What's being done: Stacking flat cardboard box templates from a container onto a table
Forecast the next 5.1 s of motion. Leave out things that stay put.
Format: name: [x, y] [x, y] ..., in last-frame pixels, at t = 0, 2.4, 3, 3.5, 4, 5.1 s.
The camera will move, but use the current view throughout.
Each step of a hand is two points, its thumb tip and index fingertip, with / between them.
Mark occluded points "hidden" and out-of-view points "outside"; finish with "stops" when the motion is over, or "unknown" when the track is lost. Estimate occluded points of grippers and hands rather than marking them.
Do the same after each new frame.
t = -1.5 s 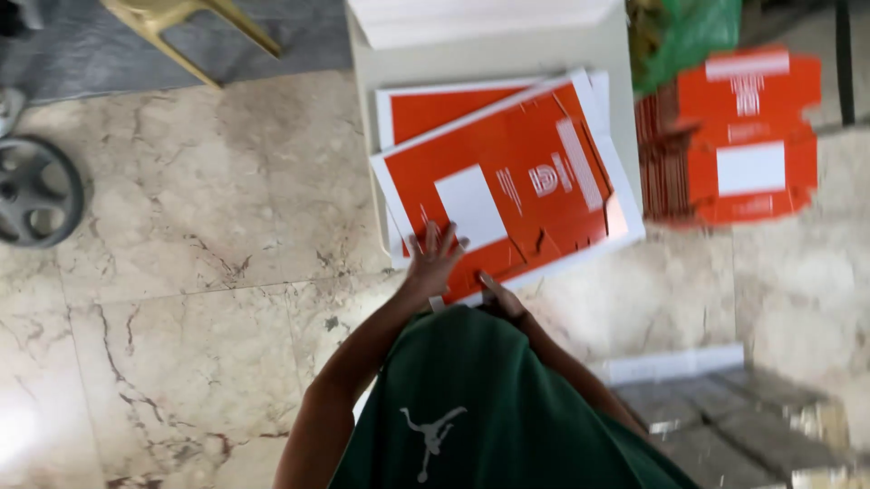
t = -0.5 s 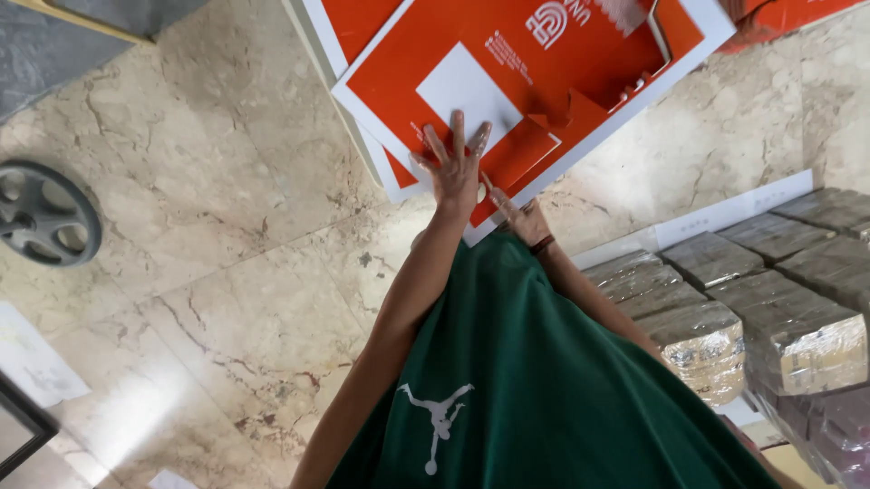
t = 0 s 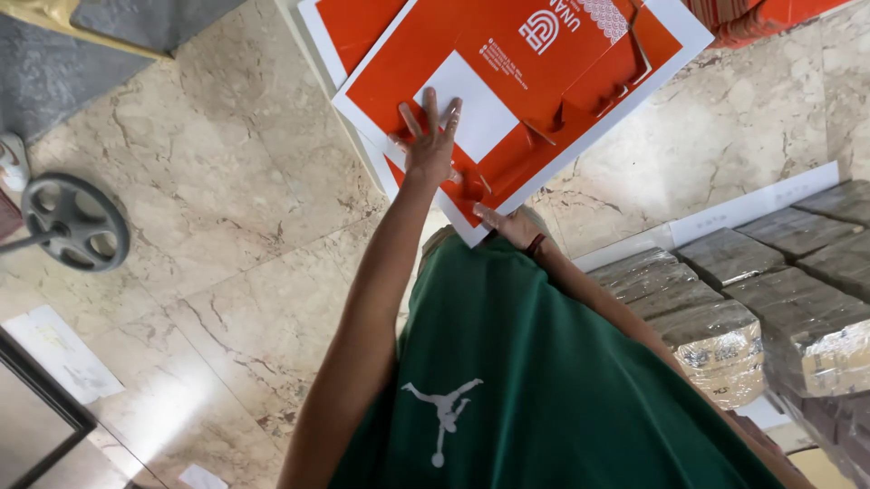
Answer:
orange die-cut box template: [514, 75] [502, 167] stops
right hand: [470, 202]/[484, 189] outside outside outside outside outside

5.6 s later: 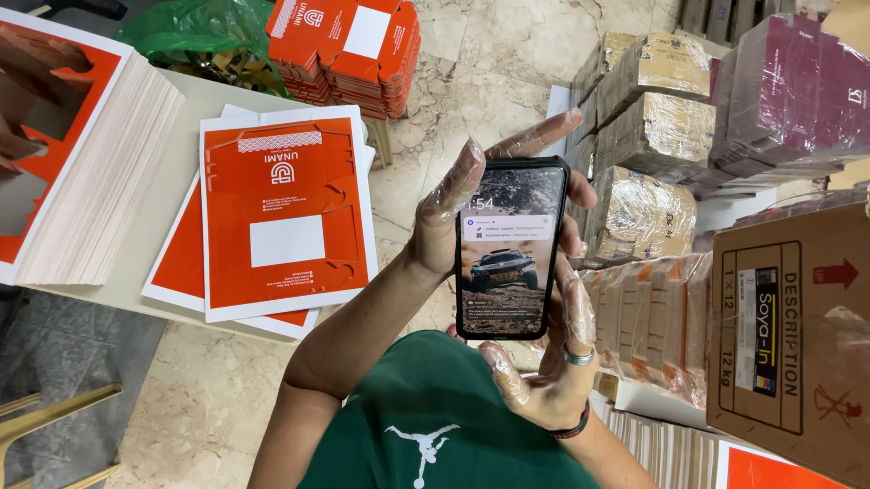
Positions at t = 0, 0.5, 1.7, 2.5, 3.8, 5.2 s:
black smartphone: [510, 249] [484, 251] [494, 247] [504, 244] [498, 278] hidden
left hand: [473, 152]/[575, 116] [442, 155]/[551, 117] [456, 149]/[557, 116] [470, 145]/[570, 115] [438, 225]/[499, 158] [253, 271]/[206, 264]
right hand: [492, 350]/[577, 286] [473, 349]/[553, 285] [479, 343]/[558, 282] [485, 339]/[567, 278] [449, 330]/[532, 262] [439, 330]/[458, 362]

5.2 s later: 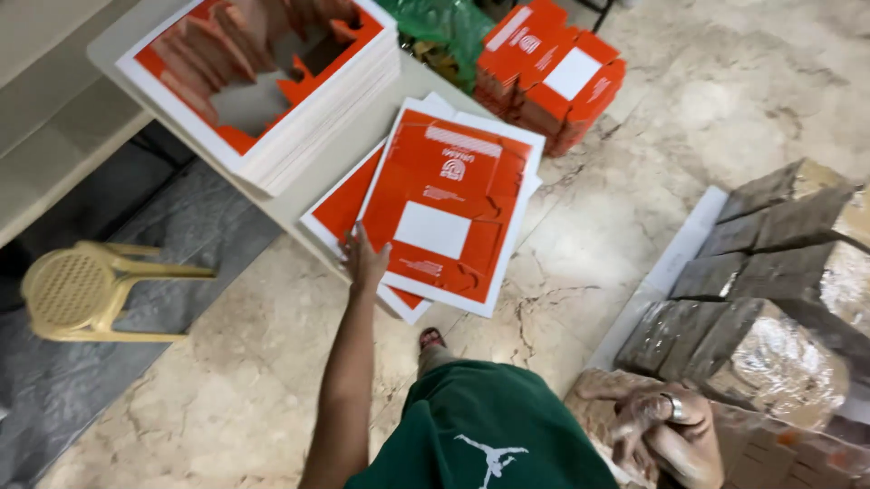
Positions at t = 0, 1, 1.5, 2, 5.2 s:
orange die-cut box template: [446, 206] [441, 213] [444, 234] [446, 209] [438, 220]
left hand: [390, 243]/[356, 220] [405, 258]/[359, 241] [419, 285]/[366, 271] [417, 278]/[367, 260] [473, 268]/[478, 263]
right hand: [641, 414]/[645, 454] outside outside unknown

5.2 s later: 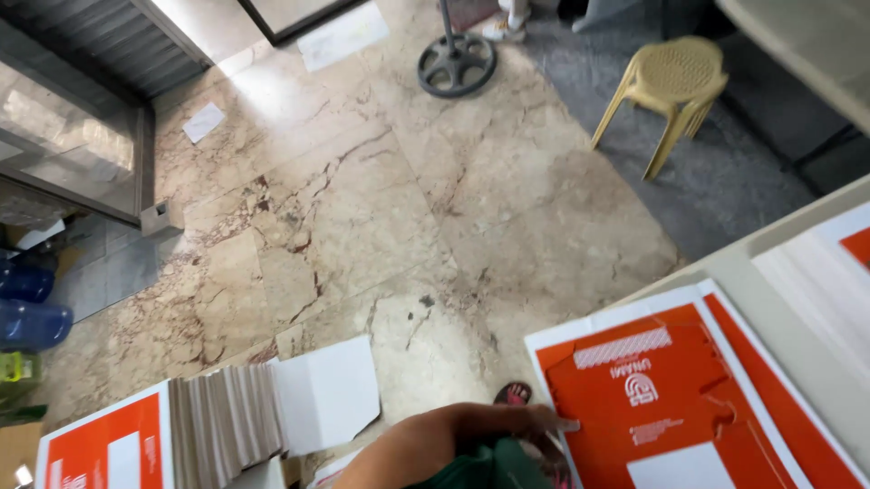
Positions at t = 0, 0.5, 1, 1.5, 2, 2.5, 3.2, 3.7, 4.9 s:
orange die-cut box template: [659, 414] [678, 400] [637, 402] [661, 405] [663, 400] [673, 414] [657, 406] [636, 418] [644, 413]
left hand: [586, 425]/[588, 434] outside outside outside outside outside [619, 444]/[681, 450] [599, 450]/[668, 453] [636, 433]/[680, 428]

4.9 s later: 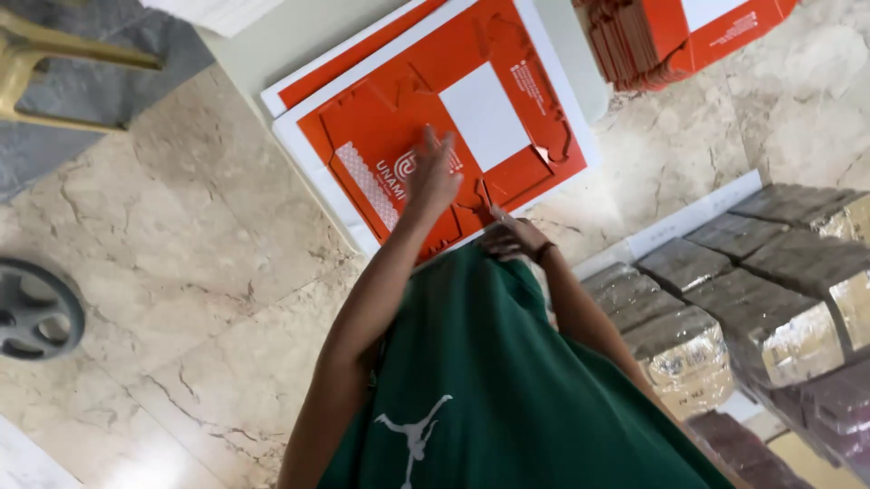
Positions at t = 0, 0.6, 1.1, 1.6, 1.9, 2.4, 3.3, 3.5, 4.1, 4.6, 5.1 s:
orange die-cut box template: [438, 143] [433, 133] [435, 128] [430, 116] [438, 128] [446, 127] [446, 127] [446, 127] [446, 127] [446, 127] [443, 144]
orange and white cardboard offcut frame: hidden hidden hidden [428, 111] [430, 127] [394, 100] outside outside outside outside outside
left hand: [457, 170]/[447, 127] [398, 217]/[348, 229] [394, 210]/[349, 229] [370, 206]/[348, 219] [353, 211]/[331, 210] [306, 215]/[264, 213] outside outside outside [323, 98]/[255, 70] [385, 187]/[336, 174]
right hand: [494, 198]/[488, 225] [558, 122]/[585, 109] [554, 102]/[584, 80] [521, 63]/[562, 53] [536, 60]/[555, 34] [548, 43]/[574, 7] outside outside outside outside [528, 106]/[549, 74]

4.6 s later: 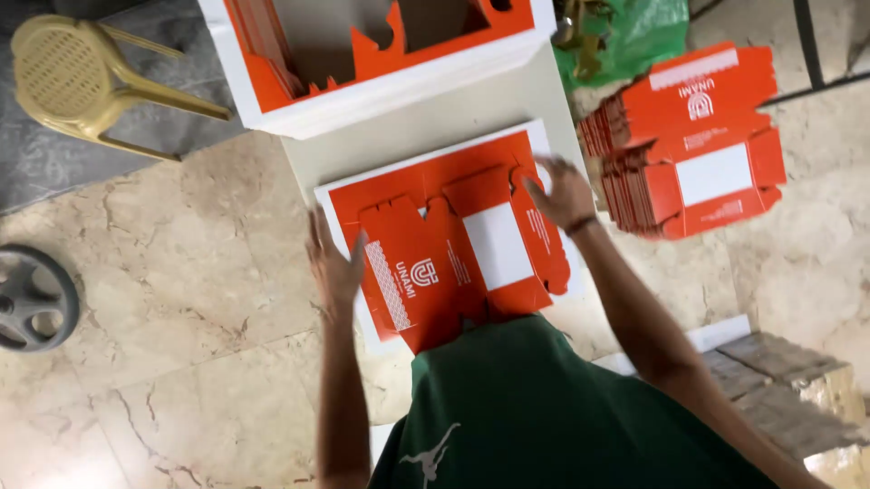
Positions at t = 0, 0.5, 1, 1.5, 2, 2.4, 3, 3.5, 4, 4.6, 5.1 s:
orange die-cut box template: [462, 261] [455, 274] [472, 303] [649, 213] [767, 141] [716, 137] [709, 134] stops
orange printed sheet with white border: [428, 179] [428, 179] [428, 179] [428, 179] [428, 179] [428, 179] [439, 227] [448, 233] [446, 232] [446, 233] [440, 240]
left hand: [363, 233]/[316, 204] [395, 304]/[355, 282] [405, 352]/[380, 310] [581, 164]/[588, 136] [721, 69]/[739, 12] [641, 208]/[646, 184] [370, 273]/[337, 271] [359, 286]/[351, 279] [357, 289]/[346, 281] [353, 282]/[341, 274] [359, 284]/[357, 273]
right hand: [519, 185]/[527, 159] [534, 259]/[556, 236] [564, 281]/[567, 270] [693, 283]/[692, 281] [753, 241]/[744, 244] [726, 209]/[723, 224] [662, 249]/[653, 252] [565, 275]/[579, 264] stops

